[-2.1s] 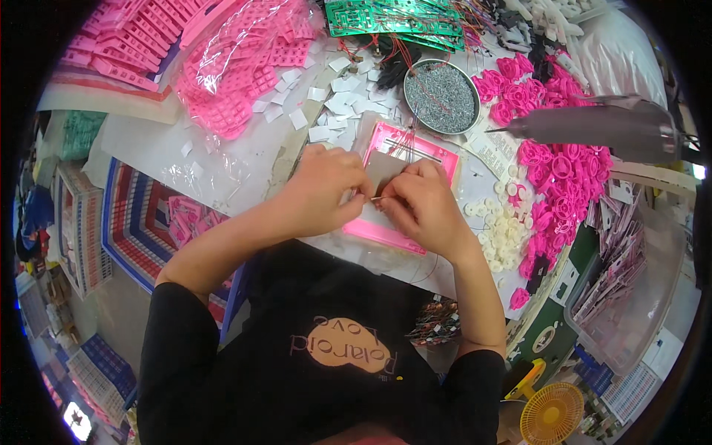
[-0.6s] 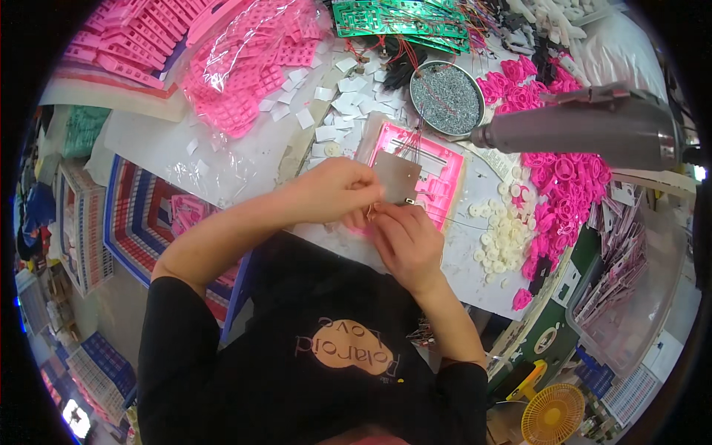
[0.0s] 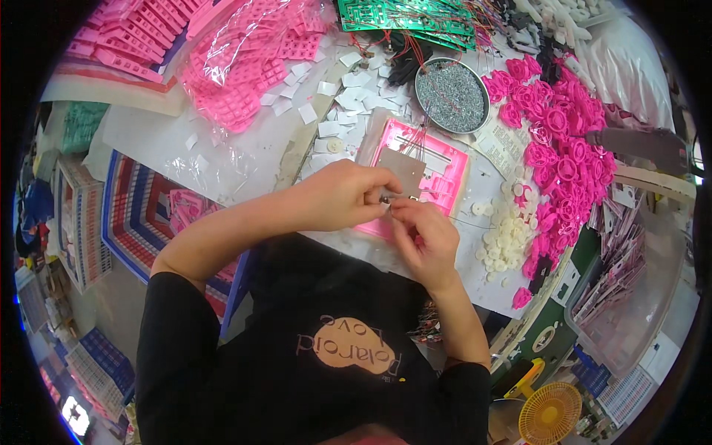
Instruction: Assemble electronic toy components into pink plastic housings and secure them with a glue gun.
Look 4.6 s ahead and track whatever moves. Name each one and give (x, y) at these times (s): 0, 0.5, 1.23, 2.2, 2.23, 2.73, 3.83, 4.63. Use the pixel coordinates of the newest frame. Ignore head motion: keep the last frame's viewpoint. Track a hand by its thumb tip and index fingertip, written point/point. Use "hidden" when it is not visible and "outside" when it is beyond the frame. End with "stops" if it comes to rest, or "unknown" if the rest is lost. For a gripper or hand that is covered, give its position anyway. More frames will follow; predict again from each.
left hand: (380, 210)/(391, 192) (379, 205)/(391, 193) (376, 209)/(383, 195) (375, 172)/(370, 180) (376, 171)/(372, 178) (379, 206)/(383, 197) (408, 237)/(416, 223) (384, 252)/(415, 248)
right hand: (393, 225)/(397, 216) (389, 228)/(390, 218) (389, 232)/(384, 220) (382, 238)/(374, 208) (381, 240)/(374, 210) (388, 243)/(386, 222) (422, 249)/(428, 237) (419, 263)/(424, 238)

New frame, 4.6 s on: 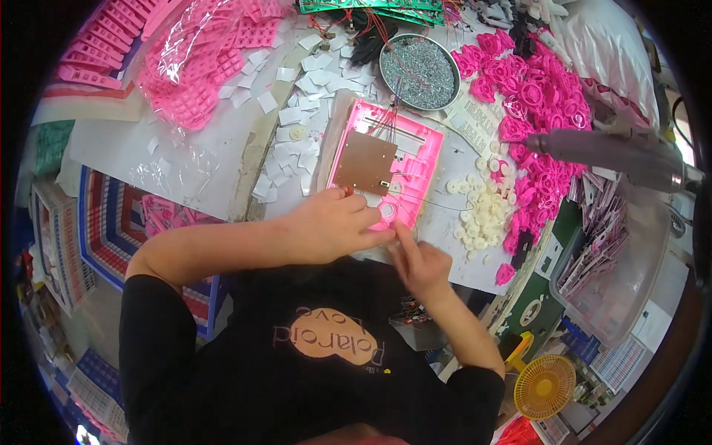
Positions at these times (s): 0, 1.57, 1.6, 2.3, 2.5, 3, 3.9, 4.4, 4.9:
left hand: (358, 238)/(390, 232) (385, 124)/(390, 111) (382, 122)/(387, 110) (363, 92)/(377, 80) (368, 99)/(383, 91) (371, 107)/(370, 95) (383, 129)/(396, 117) (379, 137)/(389, 126) (384, 139)/(384, 135)
right hand: (396, 247)/(398, 221) (396, 128)/(402, 133) (396, 128)/(401, 133) (418, 121)/(400, 90) (414, 115)/(402, 97) (394, 117)/(396, 109) (412, 133)/(416, 132) (393, 178)/(396, 177) (391, 179)/(398, 178)

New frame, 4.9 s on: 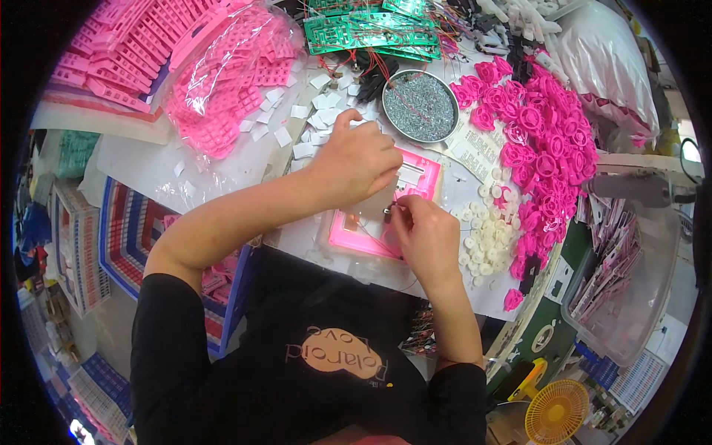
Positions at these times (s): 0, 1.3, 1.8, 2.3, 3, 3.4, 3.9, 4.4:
left hand: (388, 171)/(388, 168) (388, 175)/(387, 172) (390, 172)/(390, 166) (391, 173)/(391, 168) (387, 151)/(381, 138) (386, 154)/(395, 146) (384, 166)/(388, 157) (381, 179)/(386, 175)
right hand: (395, 209)/(402, 207) (406, 187)/(409, 181) (412, 209)/(405, 196) (402, 204)/(400, 185) (407, 210)/(404, 196) (404, 165)/(408, 154) (400, 168)/(406, 162) (414, 180)/(409, 154)

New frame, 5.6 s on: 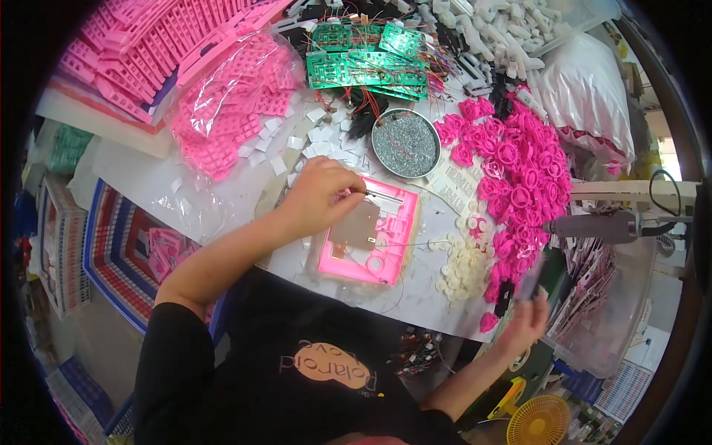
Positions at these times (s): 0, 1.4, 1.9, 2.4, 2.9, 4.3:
gray electric screwdriver: (595, 227) (595, 227) (595, 227) (558, 165) (530, 247) (484, 264)
black and gray roller mechanism: (534, 276) (365, 222) (368, 221) (381, 219) (381, 219) (361, 214)
left hand: (358, 199)/(358, 194) (359, 222)/(359, 215) (370, 218)/(364, 215) (396, 155)/(388, 150) (387, 221)/(385, 211) (352, 243)/(355, 220)
right hand: (525, 298)/(540, 286) (385, 246)/(378, 218) (388, 255)/(385, 224) (550, 169)/(578, 145) (511, 235)/(507, 186) (409, 247)/(419, 216)

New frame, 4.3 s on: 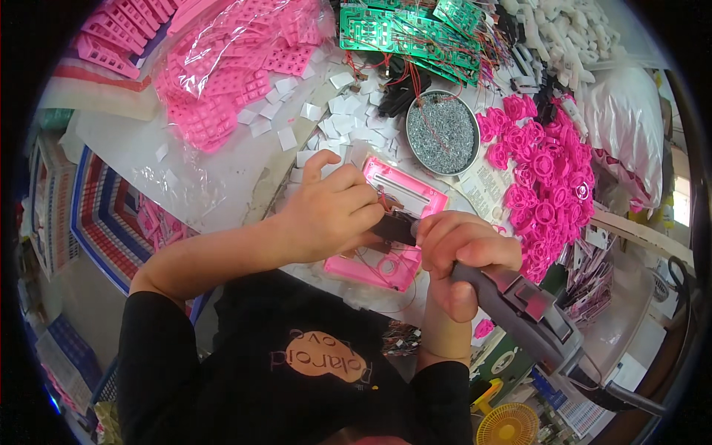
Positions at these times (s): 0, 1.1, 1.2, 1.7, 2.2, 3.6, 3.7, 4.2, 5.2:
pink plastic housing with circuit board: (387, 226) (387, 226) (387, 226) (387, 226) (387, 226) (387, 226) (387, 226) (387, 226) (364, 233)
gray electric screwdriver: (514, 306) (610, 196) (610, 196) (610, 196) (610, 196) (567, 326) (568, 328) (551, 257) (627, 210)
black and gray roller mechanism: (392, 227) (405, 215) (409, 207) (411, 198) (410, 200) hidden hidden (439, 217) (373, 227)
left hand: (364, 239)/(373, 216) (373, 233)/(378, 196) (373, 228)/(377, 182) (369, 233)/(392, 188) (421, 157)/(423, 146) (416, 233)/(416, 229) (418, 234)/(417, 229) (400, 214)/(410, 209) (313, 218)/(357, 165)
right hand: (453, 297)/(469, 255) (411, 237)/(417, 205) (417, 223)/(421, 196) (419, 214)/(430, 187) (413, 215)/(426, 198) (523, 314)/(548, 279) (524, 315)/(546, 278) (498, 223)/(517, 209) (546, 235)/(560, 222)

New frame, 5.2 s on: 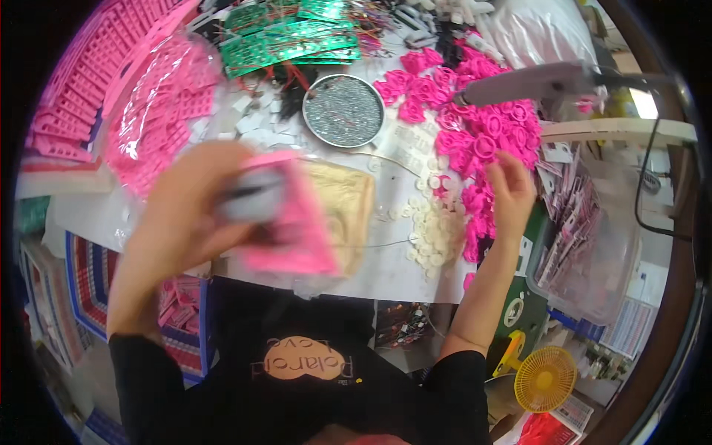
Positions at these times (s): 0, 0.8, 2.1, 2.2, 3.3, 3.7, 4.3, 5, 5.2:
magenta plastic knob: hidden (348, 225) (333, 229) (333, 229) (333, 229) (333, 229) hidden hidden hidden
empty pink plastic housing: hidden hidden hidden hidden (314, 196) (288, 180) (301, 188) (340, 200) (325, 203)
cartoon-printed face panel: hidden hidden hidden hidden hidden hidden hidden (364, 251) (310, 228)
left hand: (241, 220)/(255, 163) (204, 303)/(197, 293) unknown
right hand: (488, 166)/(498, 148) (370, 243)/(365, 234) (347, 249)/(345, 244) (346, 250)/(344, 245) (348, 264)/(351, 215) (548, 208)/(550, 206) (516, 229)/(528, 247) (407, 259)/(441, 206) (373, 229)/(417, 179)

